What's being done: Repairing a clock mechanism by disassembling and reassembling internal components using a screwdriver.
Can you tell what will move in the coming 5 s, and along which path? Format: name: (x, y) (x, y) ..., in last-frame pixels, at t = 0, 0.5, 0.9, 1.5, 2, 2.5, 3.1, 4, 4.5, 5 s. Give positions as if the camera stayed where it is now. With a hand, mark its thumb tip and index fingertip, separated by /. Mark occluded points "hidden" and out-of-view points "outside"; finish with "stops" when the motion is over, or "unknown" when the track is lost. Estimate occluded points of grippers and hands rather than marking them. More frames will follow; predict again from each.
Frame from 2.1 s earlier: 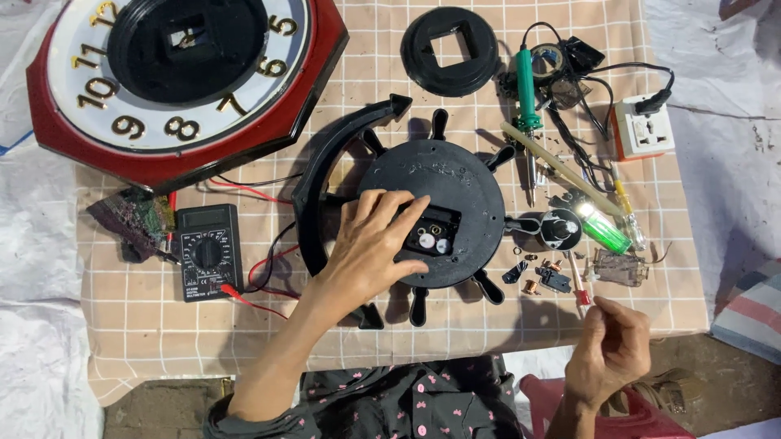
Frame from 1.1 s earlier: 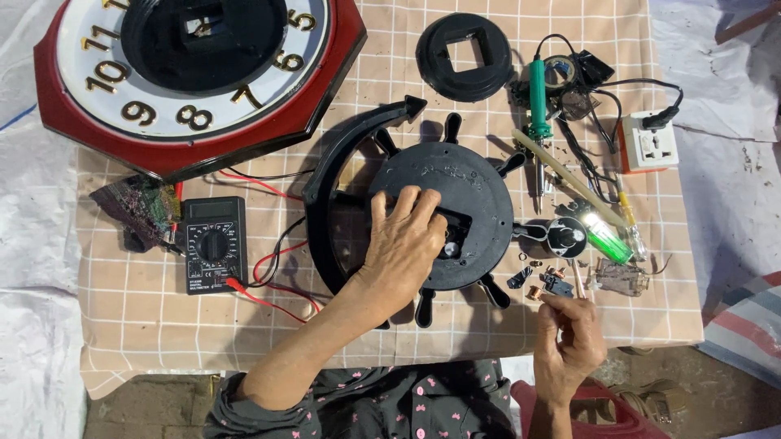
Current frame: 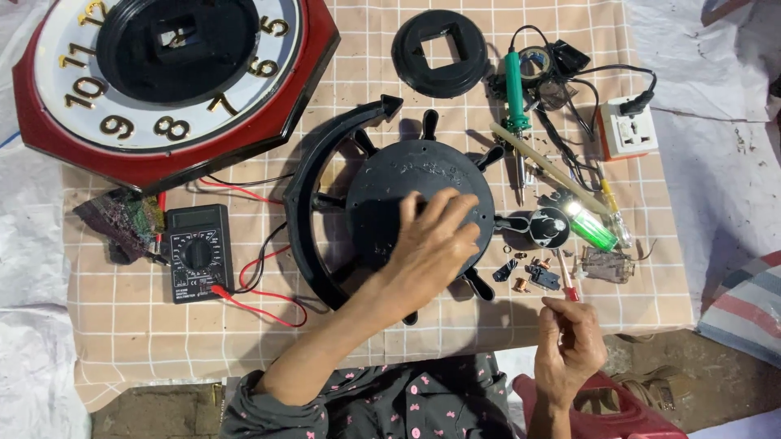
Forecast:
black square clock movement case: (426, 227) (423, 228) (483, 289) (467, 293) (531, 283) (537, 275) (589, 314) (600, 323) (592, 320) (507, 308)
white plastic gear: (432, 243) (431, 242) (487, 304) (462, 298) (444, 294) (442, 305) hidden hidden (479, 222) (479, 222)
pink spoked gear: (419, 240) (416, 239) (469, 300) (468, 296) (466, 293) (462, 305) (466, 276) (471, 236) stops
small metal ring nut: hidden hidden hidden hidden (477, 283) (472, 294) hidden hidden (467, 216) (467, 216)
left hand: (474, 252)/(467, 238) (424, 256)/(436, 198) (481, 322)/(499, 243) (463, 270)/(489, 250) (446, 254)/(483, 250) (443, 266)/(484, 259) (438, 230)/(457, 233) (493, 186)/(500, 193) (482, 183)/(495, 181) (501, 363)/(509, 263)
right hand: (547, 308)/(550, 303) (536, 308)/(539, 302) (515, 295)/(468, 281) (446, 310)/(459, 267) (559, 303)/(523, 249) (571, 276)/(540, 250) (580, 339)/(608, 306) (593, 350)/(615, 316) (588, 344)/(607, 310) (540, 307)/(497, 288)

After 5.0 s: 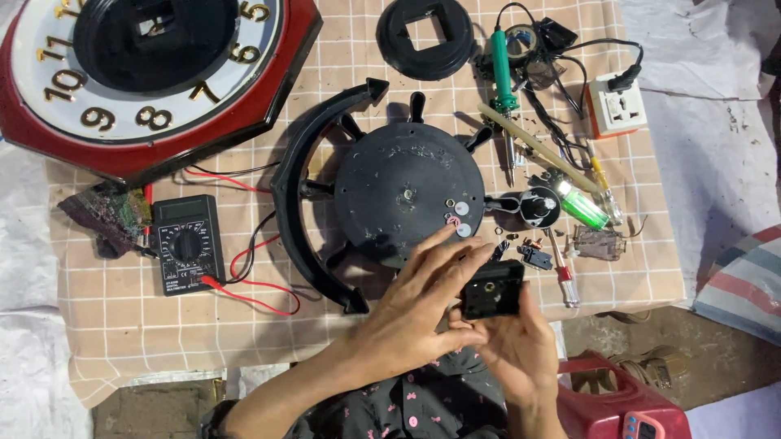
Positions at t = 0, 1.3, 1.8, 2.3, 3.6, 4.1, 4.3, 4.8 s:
black square clock movement case: (492, 290) (347, 270) (350, 272) (338, 266) (365, 268) (352, 269) (343, 265) (377, 269)
left hand: (485, 344)/(489, 243) (367, 296)/(325, 250) (369, 298)/(327, 248) (359, 293)/(318, 244) (386, 300)/(343, 244) (376, 299)/(329, 246) (367, 292)/(325, 246) (395, 300)/(357, 247)

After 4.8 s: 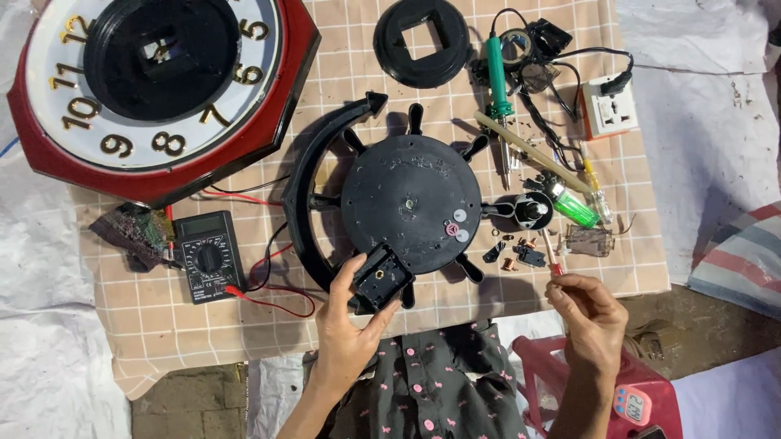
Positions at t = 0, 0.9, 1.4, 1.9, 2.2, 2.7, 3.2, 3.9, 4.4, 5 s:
black square clock movement case: (381, 277) (433, 288) (433, 289) (425, 286) (408, 275) (405, 278) (421, 286) (429, 296) (433, 298) (434, 302)
screwdriver with red and clear handle: (554, 263) (554, 263) (554, 263) (554, 263) (554, 263) (558, 265) (598, 336) (500, 344) stops
small metal ring nut: hidden hidden hidden (436, 289) (415, 277) (411, 280) (428, 289) (436, 297) (438, 298) hidden
left hand: (399, 302)/(362, 259) (442, 317)/(419, 269) (437, 320)/(420, 264) (437, 319)/(409, 260) (420, 304)/(390, 251) (417, 307)/(386, 254) (431, 318)/(402, 262) (442, 328)/(413, 270) (445, 333)/(419, 273) (444, 336)/(419, 274)
right hand: (554, 296)/(560, 281) (444, 300)/(450, 282) (437, 301)/(442, 281) (541, 284)/(544, 275) (574, 291)/(590, 279) (570, 282)/(579, 282) (626, 358)/(621, 344) (536, 354)/(533, 348) stops

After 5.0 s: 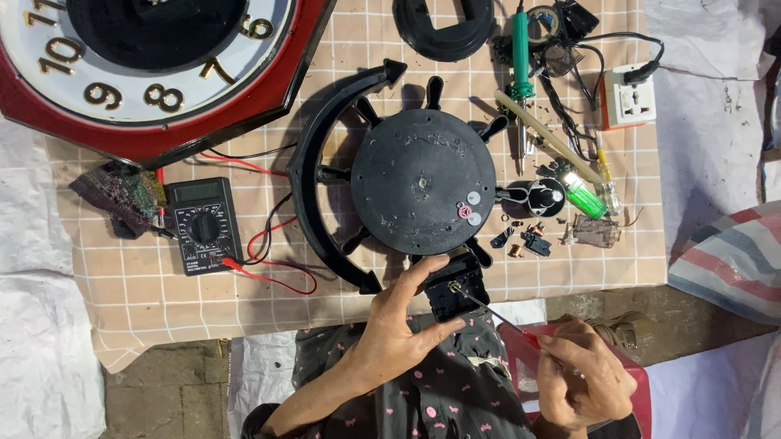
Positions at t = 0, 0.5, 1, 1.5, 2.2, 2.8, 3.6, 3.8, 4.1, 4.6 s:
black square clock movement case: (455, 288) (461, 294) (455, 297) (448, 299) (444, 296) (442, 293) (406, 268) (400, 258) (406, 258) (413, 258)
screwdriver with red and clear handle: (530, 337) (512, 343) (396, 384) hidden hidden hidden (673, 331) (737, 331) (753, 306) (699, 268)
left hand: (462, 323)/(443, 259) (468, 328)/(450, 266) (462, 330)/(446, 267) (457, 333)/(440, 269) (451, 333)/(439, 266) (451, 328)/(437, 263) (419, 299)/(394, 243) (415, 289)/(383, 233) (421, 289)/(390, 233) (427, 289)/(396, 234)
right hand: (553, 344)/(550, 340) (533, 348)/(545, 342) (503, 345)/(497, 342) (464, 333)/(469, 325) (454, 333)/(462, 322) (457, 324)/(466, 317) (689, 334)/(687, 328) (694, 337)/(697, 335) (682, 314)/(693, 318) (614, 282)/(620, 286)

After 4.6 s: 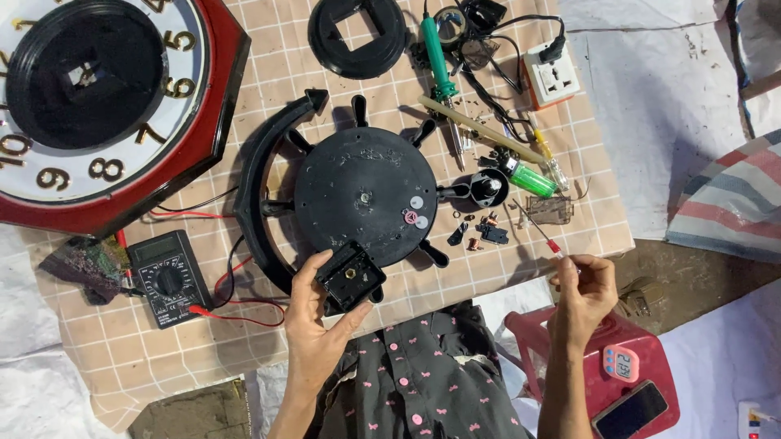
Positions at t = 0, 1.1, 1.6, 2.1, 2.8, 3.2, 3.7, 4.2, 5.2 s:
black square clock movement case: (350, 276) (343, 277) (352, 279) (356, 282) (353, 283) (358, 281) (357, 284) (356, 287) (376, 291)
screwdriver with red and clear handle: (552, 244) (515, 238) (496, 239) stops
left hand: (369, 303)/(329, 256) (363, 302)/(322, 256) (369, 305)/(332, 257) (372, 309)/(336, 260) (371, 311)/(333, 262) (375, 310)/(338, 260) (375, 311)/(337, 261) (374, 316)/(336, 264) (392, 320)/(357, 267)
right hand: (567, 258)/(574, 261) (536, 246)/(544, 256) (539, 250)/(553, 251) (546, 254)/(551, 251) (466, 216)/(469, 207) (469, 220)/(470, 211) (480, 243)/(481, 232) (474, 259)/(485, 247) (406, 296)/(410, 289)

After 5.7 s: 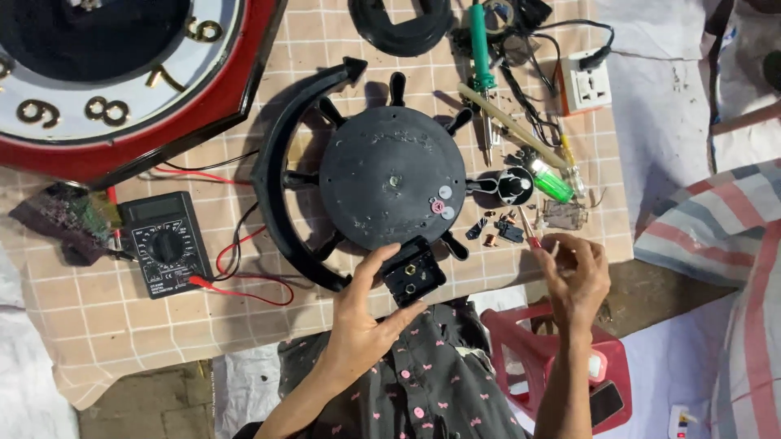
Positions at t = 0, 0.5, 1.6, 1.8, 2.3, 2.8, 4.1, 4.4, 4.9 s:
black square clock movement case: (411, 272) (418, 277) (427, 280) (430, 281) (428, 279) (430, 279) (429, 287) stops
screwdriver with red and clear handle: (533, 240) (586, 262) (491, 307) (488, 302) (509, 304) (503, 303) (420, 317) (405, 321) (408, 322)
thin metal washer ring: (410, 289) (416, 295) (420, 296) (425, 298) (439, 284) (434, 279) hidden hidden hidden
left hand: (423, 304)/(395, 247) (431, 312)/(400, 253) (439, 311)/(414, 256) (442, 314)/(416, 258) (440, 312)/(413, 256) (443, 314)/(416, 256) (440, 319)/(418, 263) stops
right hand: (540, 251)/(558, 239) (589, 268)/(592, 266) (504, 308)/(505, 305) (500, 304)/(501, 300) (522, 306)/(523, 300) (514, 307)/(520, 303) (435, 335)/(455, 319) (424, 340)/(441, 317) (439, 333)/(440, 322)

